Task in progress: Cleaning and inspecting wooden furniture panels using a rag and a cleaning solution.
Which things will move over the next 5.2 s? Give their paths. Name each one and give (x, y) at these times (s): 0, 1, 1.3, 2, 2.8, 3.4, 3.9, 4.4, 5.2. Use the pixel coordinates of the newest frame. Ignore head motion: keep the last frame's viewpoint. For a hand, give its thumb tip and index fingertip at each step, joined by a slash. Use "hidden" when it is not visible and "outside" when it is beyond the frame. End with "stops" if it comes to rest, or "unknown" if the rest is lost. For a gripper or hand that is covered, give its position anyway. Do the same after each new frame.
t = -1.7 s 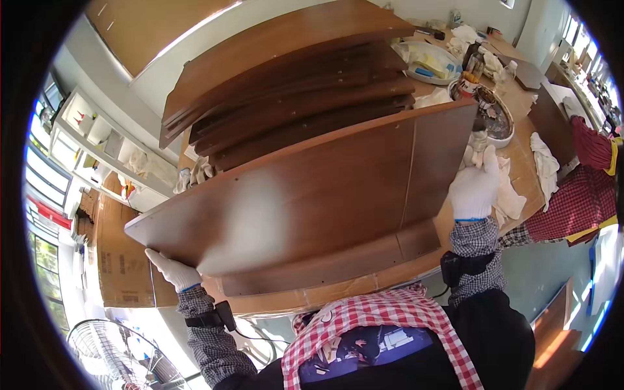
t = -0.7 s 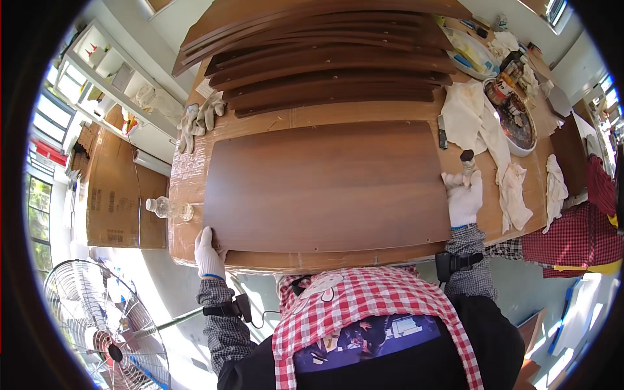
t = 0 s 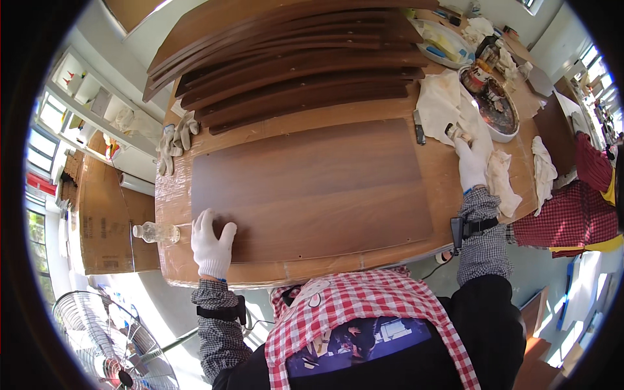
utility knife: (419, 128) (403, 127) (397, 127) (385, 131) (357, 129) (357, 126) (339, 121) (301, 163) (304, 102)
left hand: (228, 226)/(210, 213) (245, 223)/(231, 214) stops
right hand: (459, 138)/(461, 134) (424, 127)/(431, 125) (401, 133)/(408, 128) (396, 140)/(393, 129) (373, 136)/(369, 126) (375, 133)/(372, 123) (359, 128)/(356, 118) (335, 166)/(328, 159) (326, 106)/(333, 92)

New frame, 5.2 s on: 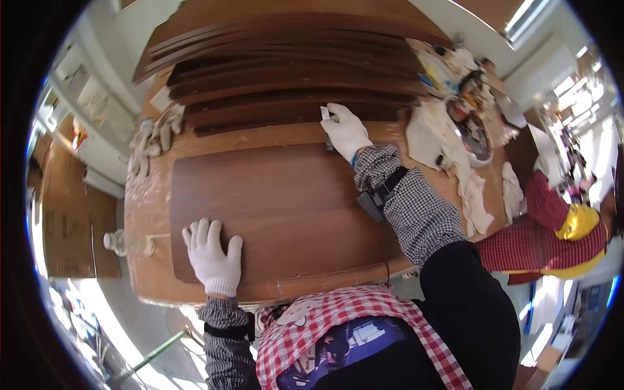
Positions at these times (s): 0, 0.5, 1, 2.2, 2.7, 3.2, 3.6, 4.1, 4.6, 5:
utility knife: (326, 116) (396, 131) stops
crumpled pinkish-white rag: (475, 203) (475, 203) (451, 202) (385, 160) (263, 194) (324, 185) (352, 232) (343, 244) (350, 234) (329, 145)
clear plastic bottle with white cap: (129, 244) (129, 244) (129, 244) (123, 235) (136, 280) (191, 273) (280, 247) (299, 240) (297, 229) (273, 231)
left hand: (234, 239)/(219, 227) (225, 241)/(211, 229) (173, 254)/(158, 250) (140, 224)/(121, 223) (168, 260)/(143, 246) (228, 270)/(201, 241) (280, 260)/(260, 216) (279, 246)/(271, 223) (282, 244)/(275, 214) (298, 246)/(277, 208)
right hand: (325, 120)/(330, 107) (465, 192)/(476, 179) (472, 158)/(458, 151) (406, 154)/(401, 142) (277, 193)/(284, 190) (337, 178)/(335, 164) (355, 194)/(337, 191) (343, 205)/(324, 207) (347, 197)/(329, 198) (335, 137)/(347, 138)

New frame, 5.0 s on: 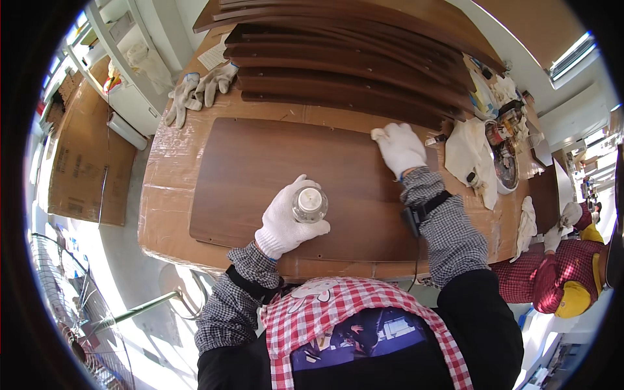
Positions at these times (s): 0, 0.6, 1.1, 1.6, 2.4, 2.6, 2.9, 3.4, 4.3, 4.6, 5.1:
crumpled pinkish-white rag: (380, 135) (319, 132) (399, 164) (265, 125) (239, 119) (254, 120) (248, 118) (214, 124) (239, 222) (241, 216) (222, 208)
clear plastic bottle with white cap: (309, 206) (312, 211) (311, 212) (323, 216) (338, 218) (338, 218) (341, 218) (339, 214) (346, 240) (344, 243) (342, 244)
left hand: (324, 228)/(311, 186) (324, 235)/(316, 194) (324, 234)/(314, 192) (337, 237)/(329, 199) (345, 238)/(340, 202) (344, 236)/(337, 201) (346, 236)/(340, 203) (345, 229)/(339, 200) (349, 258)/(343, 235) (347, 257)/(340, 233) (346, 256)/(341, 230)
right hand: (378, 131)/(388, 135) (318, 135)/(327, 137) (402, 167)/(404, 160) (263, 126)/(273, 124) (235, 120)/(249, 114) (254, 123)/(262, 117) (249, 118)/(256, 113) (216, 124)/(220, 127) (248, 222)/(244, 217) (246, 215)/(243, 211) (224, 209)/(230, 209)

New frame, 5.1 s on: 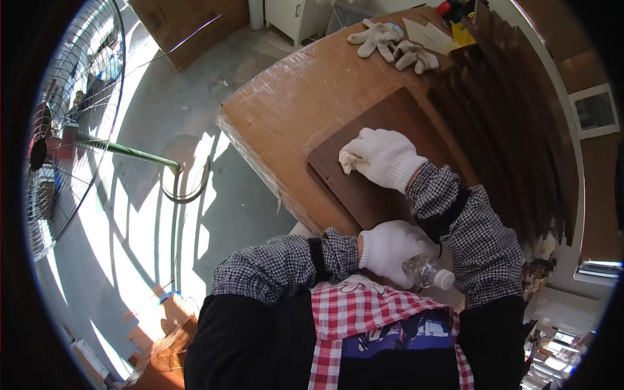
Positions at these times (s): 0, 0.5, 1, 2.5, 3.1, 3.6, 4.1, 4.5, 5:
crumpled pinkish-white rag: (348, 159) (307, 155) (326, 143) (372, 241) (374, 244) (463, 290) (477, 224) (461, 308) (458, 318)
clear plastic bottle with white cap: (426, 272) (416, 277) (306, 187) (284, 99) stops
left hand: (415, 281)/(426, 261) (405, 285)/(417, 263) (317, 199)/(311, 153) (369, 154)/(375, 124) (399, 225)/(419, 200) (371, 142)/(368, 108) (399, 199)/(411, 170) (395, 195)/(409, 165) (406, 206)/(421, 181)
right hand: (352, 162)/(354, 166) (312, 152)/(314, 155) (333, 149)/(333, 144) (379, 249)/(373, 247) (386, 261)/(384, 258) (466, 300)/(463, 296) (479, 233)/(476, 231) (468, 311)/(475, 307) (478, 296)/(482, 291)

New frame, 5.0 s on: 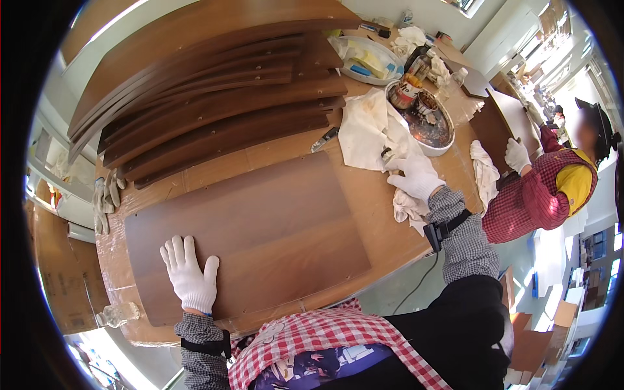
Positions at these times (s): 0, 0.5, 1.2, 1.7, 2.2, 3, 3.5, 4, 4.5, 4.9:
cloth-wrapped stain applicator: (391, 157) (452, 103) (428, 96) (432, 96) (398, 103) (355, 131) (333, 135) (337, 133) (338, 131) (340, 140)
left hand: (211, 260)/(188, 241) (205, 264)/(184, 243) (197, 275)/(179, 252) (199, 274)/(179, 251) (206, 264)/(187, 244) (210, 260)/(190, 243) stops
right hand: (391, 178)/(392, 167) (443, 102)/(450, 99) (424, 98)/(433, 100) (430, 97)/(436, 93) (405, 94)/(400, 93) (355, 135)/(355, 123) (329, 142)/(330, 129) (333, 140)/(334, 127) (332, 142)/(334, 128) (337, 149)/(339, 136)

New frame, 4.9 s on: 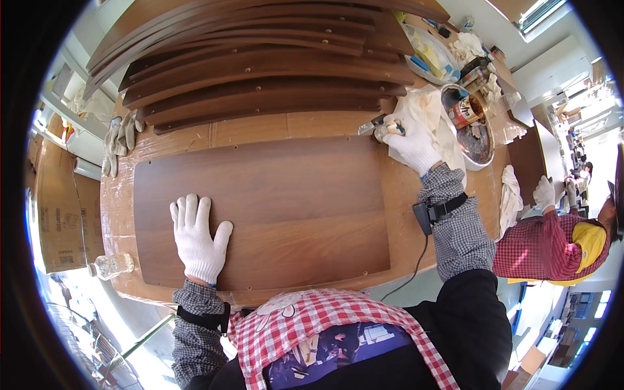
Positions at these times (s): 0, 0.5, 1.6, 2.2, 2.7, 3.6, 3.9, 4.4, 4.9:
cloth-wrapped stain applicator: (388, 130) (391, 131) (408, 250) (405, 273) (382, 278) (353, 284) (269, 294) (179, 291) (143, 281)
left hand: (223, 225)/(206, 202) (225, 224)/(208, 203) (223, 221)/(208, 201) (223, 220)/(210, 203) (227, 221)/(214, 205) (203, 236)/(191, 222) (159, 275)/(148, 264) (156, 283)/(148, 274) (163, 287)/(148, 275)
right hand: (382, 138)/(386, 126) (387, 136)/(389, 129) (406, 255)/(404, 240) (402, 278)/(404, 262) (375, 283)/(380, 274) (351, 285)/(348, 277) (275, 298)/(263, 290) (184, 291)/(174, 287) (145, 283)/(139, 279)

